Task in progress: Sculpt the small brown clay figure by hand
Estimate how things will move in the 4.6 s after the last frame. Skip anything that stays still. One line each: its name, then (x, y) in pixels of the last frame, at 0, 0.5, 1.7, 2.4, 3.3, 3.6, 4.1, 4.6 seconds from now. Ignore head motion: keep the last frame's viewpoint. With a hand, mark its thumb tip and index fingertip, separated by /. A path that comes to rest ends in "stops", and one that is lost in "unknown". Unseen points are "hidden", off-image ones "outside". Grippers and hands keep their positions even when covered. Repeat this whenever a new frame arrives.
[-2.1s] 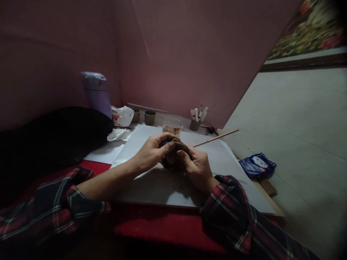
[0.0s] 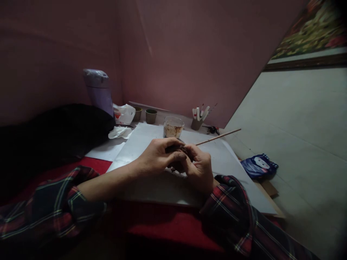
left hand: (187, 154)/(187, 150) (184, 152)/(183, 141) (188, 157)/(190, 143) (185, 155)/(186, 149) (183, 142)/(181, 140) (183, 145)/(178, 144) (187, 157)/(184, 136) (185, 155)/(186, 149)
right hand: (178, 153)/(178, 155) (189, 145)/(180, 141) (179, 152)/(176, 148) (179, 153)/(176, 151) (182, 147)/(182, 138) (178, 150)/(178, 144) (180, 150)/(177, 145) (179, 154)/(175, 151)

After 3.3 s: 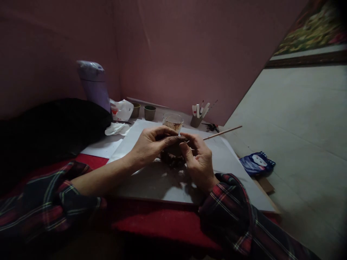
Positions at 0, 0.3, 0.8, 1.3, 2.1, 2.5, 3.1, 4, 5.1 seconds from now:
left hand: (181, 138)/(180, 136) (181, 142)/(177, 141) (185, 153)/(183, 132) (183, 152)/(185, 145) (185, 151)/(183, 135) (173, 147)/(178, 136) (178, 143)/(187, 135) (185, 154)/(187, 149) (175, 146)/(187, 136)
right hand: (181, 144)/(180, 135) (176, 147)/(176, 141) (178, 147)/(176, 142) (177, 150)/(173, 147) (184, 143)/(181, 139) (177, 145)/(176, 140) (180, 144)/(179, 136) (179, 151)/(176, 148) (177, 146)/(177, 142)

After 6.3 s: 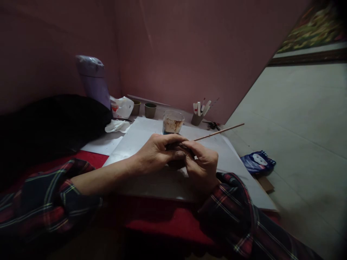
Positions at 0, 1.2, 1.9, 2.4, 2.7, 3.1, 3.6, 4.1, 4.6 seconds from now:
flattened piece of brown clay: (181, 149) (178, 144) (179, 147) (177, 146) (176, 145) (180, 141) (179, 142) (180, 144) (180, 148)
left hand: (186, 155)/(190, 146) (181, 142)/(183, 138) (187, 152)/(189, 141) (185, 151)/(186, 146) (187, 151)/(188, 141) (179, 145)/(180, 136) (175, 145)/(181, 137) (188, 150)/(185, 128) (187, 154)/(192, 141)
right hand: (182, 150)/(176, 147) (179, 143)/(177, 136) (179, 147)/(175, 144) (180, 149)/(174, 146) (180, 147)/(175, 142) (181, 142)/(182, 134) (180, 143)/(179, 134) (183, 145)/(178, 140) (180, 152)/(176, 147)

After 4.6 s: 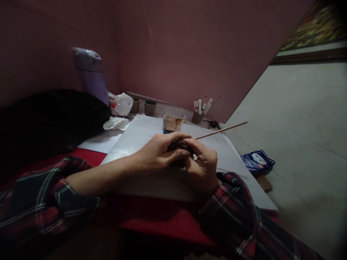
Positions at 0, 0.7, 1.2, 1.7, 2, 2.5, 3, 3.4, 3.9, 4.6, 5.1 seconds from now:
left hand: (188, 153)/(194, 139) (189, 151)/(191, 139) (184, 146)/(183, 138) (171, 144)/(184, 134) (173, 144)/(180, 139) (188, 152)/(191, 142) (186, 151)/(188, 146) (187, 149)/(187, 135) (176, 139)/(182, 136) (185, 143)/(183, 131) (187, 151)/(190, 144)
right hand: (181, 150)/(176, 146) (180, 148)/(174, 143) (185, 140)/(182, 137) (178, 144)/(181, 131) (181, 142)/(178, 136) (180, 151)/(175, 144) (180, 150)/(175, 145) (185, 141)/(182, 137) (179, 144)/(181, 136) (181, 144)/(177, 136) (178, 149)/(175, 144)

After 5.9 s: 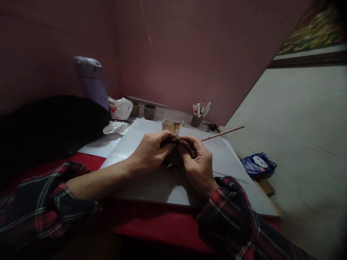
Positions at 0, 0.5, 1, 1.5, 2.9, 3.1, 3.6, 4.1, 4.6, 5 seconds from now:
left hand: (175, 145)/(179, 142) (179, 151)/(180, 137) (177, 144)/(176, 140) (176, 142)/(177, 140) (178, 144)/(173, 143) (178, 145)/(174, 144) (181, 142)/(178, 136) (178, 133)/(176, 135) (186, 146)/(176, 139) (185, 151)/(180, 140)
right hand: (179, 145)/(178, 140) (184, 142)/(184, 138) (184, 140)/(180, 142) (182, 140)/(179, 140) (174, 148)/(176, 144) (176, 148)/(177, 145) (181, 143)/(179, 141) (183, 141)/(184, 138) (181, 141)/(178, 136) (186, 148)/(180, 132)

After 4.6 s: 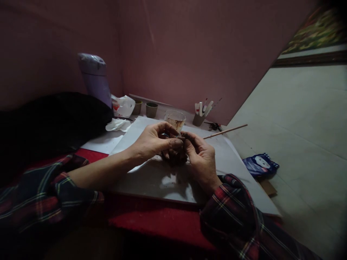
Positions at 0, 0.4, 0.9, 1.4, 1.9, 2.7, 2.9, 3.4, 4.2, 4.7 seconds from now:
left hand: (188, 143)/(178, 136) (187, 148)/(182, 138) (185, 144)/(182, 135) (180, 141)/(177, 136) (178, 141)/(174, 138) (182, 148)/(182, 128) (181, 144)/(180, 131) (179, 142)/(174, 137) (182, 136)/(182, 133) (179, 142)/(181, 135)
right hand: (183, 138)/(180, 134) (188, 144)/(182, 129) (189, 141)/(184, 131) (183, 142)/(177, 136) (172, 150)/(174, 137) (184, 140)/(181, 134) (186, 140)/(180, 136) (175, 148)/(175, 139) (181, 145)/(182, 136) (178, 147)/(179, 138)

